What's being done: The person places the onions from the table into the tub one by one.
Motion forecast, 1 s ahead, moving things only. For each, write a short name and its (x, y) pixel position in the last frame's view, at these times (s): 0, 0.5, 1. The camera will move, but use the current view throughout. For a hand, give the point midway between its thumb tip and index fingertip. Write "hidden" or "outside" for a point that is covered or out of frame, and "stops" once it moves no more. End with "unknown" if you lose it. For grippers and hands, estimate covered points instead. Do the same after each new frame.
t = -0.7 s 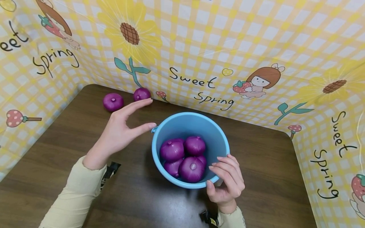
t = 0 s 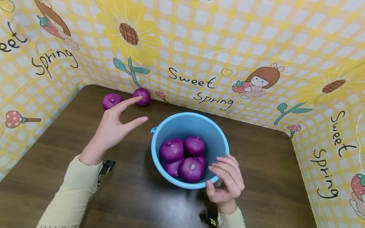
left hand: (139, 109) (133, 107) (123, 103)

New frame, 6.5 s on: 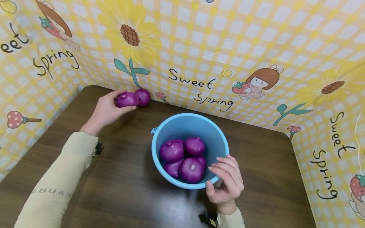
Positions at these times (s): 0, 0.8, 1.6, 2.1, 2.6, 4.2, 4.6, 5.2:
purple onion: (128, 100) (137, 99) (141, 99) (144, 99) (148, 101) (171, 116) (175, 121) (184, 129)
left hand: (126, 99) (136, 98) (139, 97) (142, 98) (145, 100) (167, 117) (173, 122) (182, 129)

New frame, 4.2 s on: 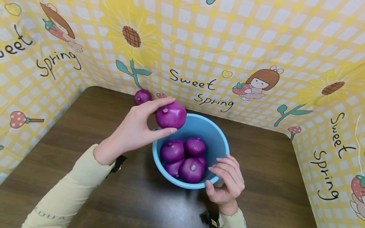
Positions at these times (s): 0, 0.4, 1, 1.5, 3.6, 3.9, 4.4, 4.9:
purple onion: (172, 116) (176, 121) (184, 129) (187, 134) stops
left hand: (168, 117) (174, 122) (182, 129) (184, 130) (165, 115) (160, 110) (152, 105) (144, 100)

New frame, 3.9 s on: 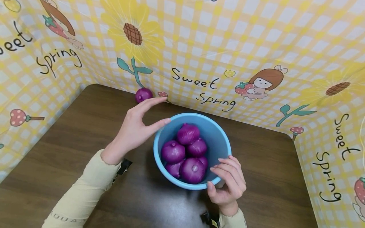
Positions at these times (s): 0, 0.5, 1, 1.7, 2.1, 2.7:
left hand: (162, 110) (154, 104) (145, 99) (140, 96) stops

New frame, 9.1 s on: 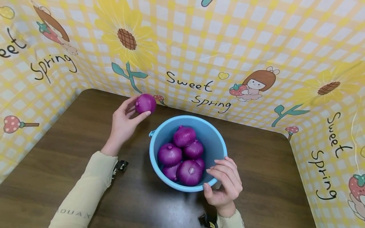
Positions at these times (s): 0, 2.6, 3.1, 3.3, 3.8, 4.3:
purple onion: (145, 104) (161, 118) (171, 128) (177, 132) (189, 141) (203, 156)
left hand: (139, 104) (152, 121) (162, 129) (168, 134) (182, 143) unknown

